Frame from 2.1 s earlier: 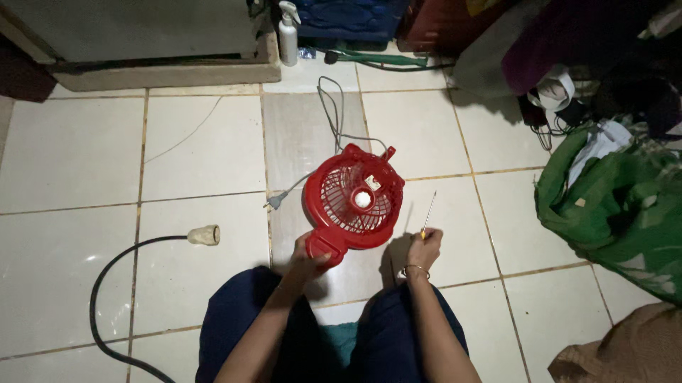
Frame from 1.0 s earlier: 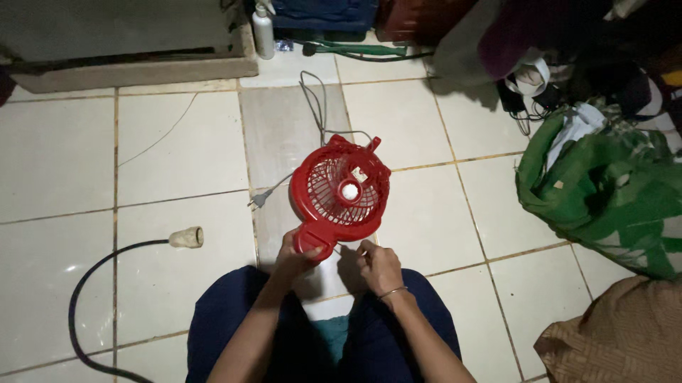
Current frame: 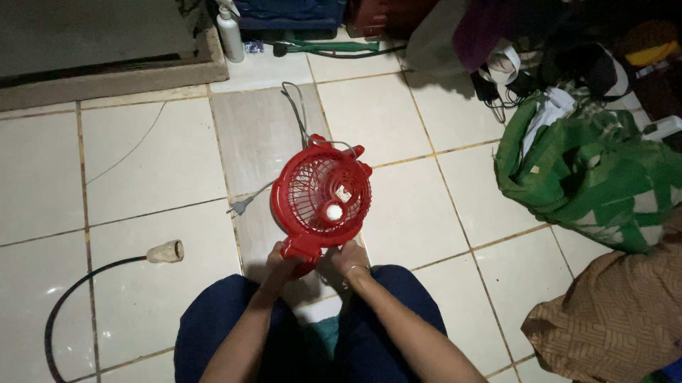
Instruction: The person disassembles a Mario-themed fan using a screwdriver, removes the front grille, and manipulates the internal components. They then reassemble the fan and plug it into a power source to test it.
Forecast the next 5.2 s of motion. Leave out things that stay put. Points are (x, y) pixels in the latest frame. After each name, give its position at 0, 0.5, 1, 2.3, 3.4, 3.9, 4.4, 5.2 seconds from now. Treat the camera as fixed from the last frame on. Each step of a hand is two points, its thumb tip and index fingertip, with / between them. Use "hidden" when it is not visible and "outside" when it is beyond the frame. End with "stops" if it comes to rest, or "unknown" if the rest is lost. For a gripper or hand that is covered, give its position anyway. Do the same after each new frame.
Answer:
red plastic fan: (321, 200) (322, 199) (322, 198) (314, 201) (313, 197) (305, 194) stops
yellow-handled screwdriver: hidden hidden hidden hidden (362, 232) (363, 235) (366, 257) hidden
left hand: (303, 258)/(294, 246) (306, 258)/(298, 246) (308, 254)/(298, 243) (313, 259)/(312, 253) (334, 266)/(333, 245) (343, 259)/(336, 241) (342, 261)/(335, 240) (340, 265)/(332, 245)
right hand: (330, 246)/(340, 249) (323, 268)/(330, 261) (333, 253)/(331, 259) (337, 247)/(341, 240) (358, 237)/(362, 239) (362, 239)/(369, 238) (372, 260)/(369, 258) (342, 267)/(347, 262)

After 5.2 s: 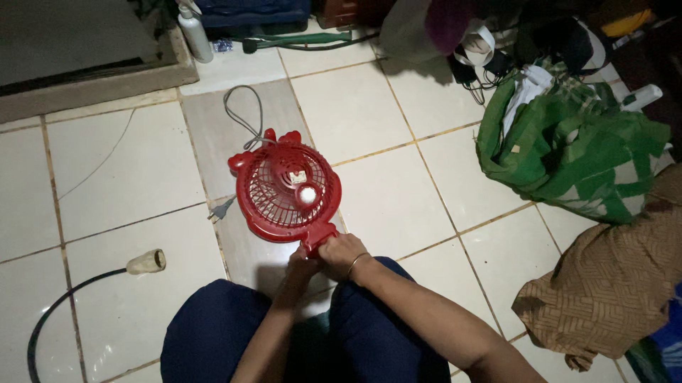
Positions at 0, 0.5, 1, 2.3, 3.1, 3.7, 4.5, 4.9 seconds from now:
right hand: (325, 262)/(331, 256) (336, 246)/(344, 240) (340, 249)/(344, 246) (334, 249)/(339, 242) (338, 262)/(332, 251) (328, 260)/(323, 254) (333, 241)/(340, 237) (333, 252)/(335, 252)

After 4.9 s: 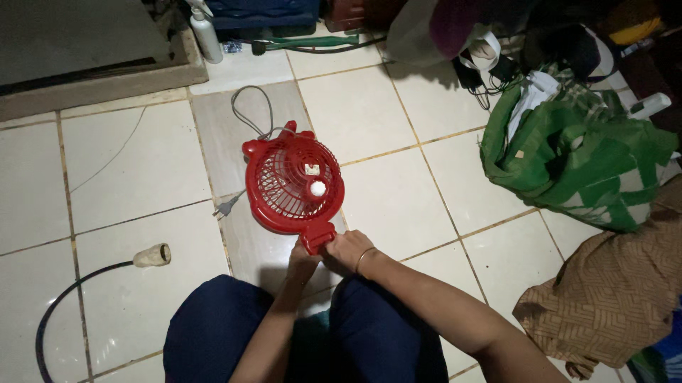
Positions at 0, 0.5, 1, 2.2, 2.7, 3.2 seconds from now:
left hand: (326, 252)/(320, 231) (330, 256)/(325, 236) (324, 245)/(322, 234) (326, 249)/(324, 237) (331, 258)/(324, 238) (259, 215)/(243, 216)
right hand: (337, 250)/(339, 250) (335, 239)/(344, 247) (328, 262)/(333, 251) (322, 260)/(328, 255) (334, 241)/(337, 249) (336, 232)/(351, 234)

